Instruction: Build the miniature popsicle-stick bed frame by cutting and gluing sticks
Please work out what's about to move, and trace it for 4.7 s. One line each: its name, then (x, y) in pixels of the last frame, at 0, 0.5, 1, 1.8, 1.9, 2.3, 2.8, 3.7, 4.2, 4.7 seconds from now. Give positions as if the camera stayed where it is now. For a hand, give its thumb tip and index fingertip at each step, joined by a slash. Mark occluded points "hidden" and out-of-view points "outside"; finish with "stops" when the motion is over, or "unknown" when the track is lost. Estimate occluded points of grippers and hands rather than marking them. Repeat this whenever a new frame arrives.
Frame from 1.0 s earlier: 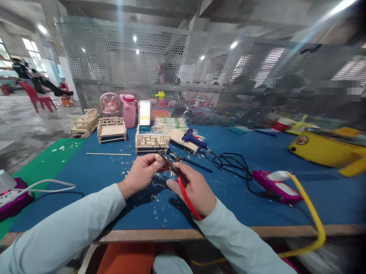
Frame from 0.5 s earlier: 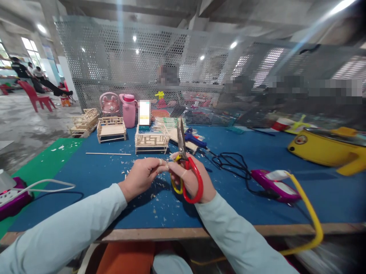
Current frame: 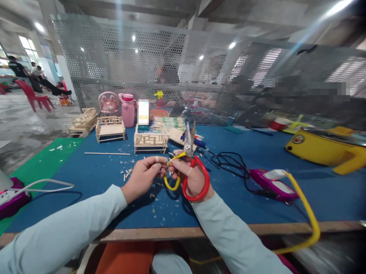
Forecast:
red and yellow handled scissors: (188, 164) (184, 164) (180, 165) (174, 172) (175, 172) (175, 173) (175, 173) hidden hidden hidden
short thin wooden stick: (167, 164) (167, 163) (166, 161) (160, 157) (160, 157) (160, 157) (160, 157) (165, 163) (155, 152) (148, 164)
left hand: (165, 164)/(169, 161) (169, 167)/(173, 162) (169, 162)/(169, 165) (162, 152)/(161, 164) (162, 152)/(160, 164) (162, 154)/(160, 165) (160, 155)/(158, 166) (167, 162)/(164, 173) (158, 153)/(160, 149) (153, 134)/(165, 123)
right hand: (172, 159)/(173, 153) (169, 161)/(171, 156) (165, 162)/(169, 157) (168, 177)/(160, 171) (170, 177)/(160, 169) (169, 176)/(163, 173) (166, 175)/(164, 175) (196, 166)/(188, 162) (171, 139)/(169, 142) (172, 131)/(170, 133)

